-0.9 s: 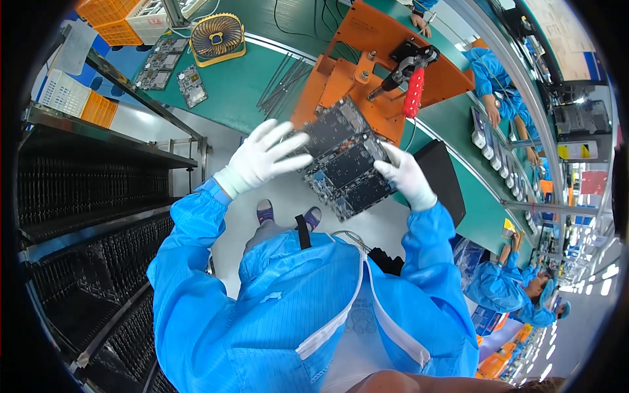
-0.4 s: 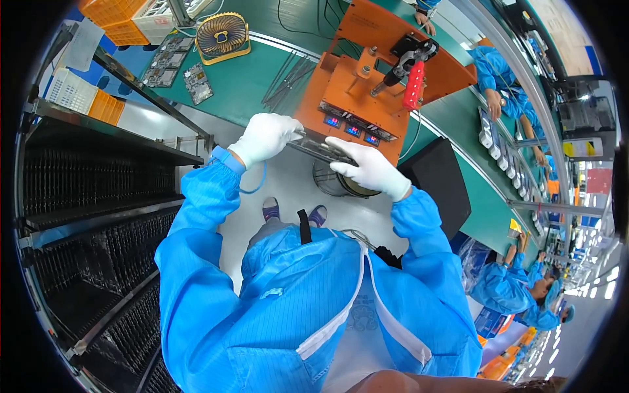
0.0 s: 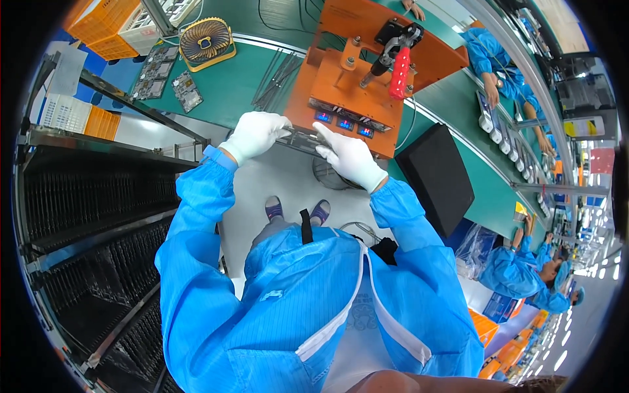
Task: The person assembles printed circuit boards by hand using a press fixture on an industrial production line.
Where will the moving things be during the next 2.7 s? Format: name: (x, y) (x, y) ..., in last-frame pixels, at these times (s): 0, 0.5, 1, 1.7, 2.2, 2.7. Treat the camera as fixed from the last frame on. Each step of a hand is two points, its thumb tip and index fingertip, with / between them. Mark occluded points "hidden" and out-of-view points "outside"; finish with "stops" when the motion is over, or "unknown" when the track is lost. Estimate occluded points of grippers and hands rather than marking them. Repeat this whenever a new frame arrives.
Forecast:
black circuit board: (288, 137) (269, 160) (327, 163) (440, 152) (439, 153) (448, 153)
black circuit board: (306, 141) (297, 169) (396, 182) (451, 179) (451, 179) (458, 177)
black circuit board: (323, 147) (326, 172) (404, 196) (456, 198) (456, 199) (467, 196)
left hand: (288, 133)/(287, 130) (257, 184)/(272, 170) (300, 179)/(316, 167) (411, 170)/(431, 159) (416, 169)/(421, 150) (433, 156)/(433, 144)
right hand: (322, 150)/(317, 131) (312, 201)/(299, 184) (419, 215)/(420, 198) (439, 211)/(459, 205) (452, 222)/(458, 226) (467, 222)/(469, 217)

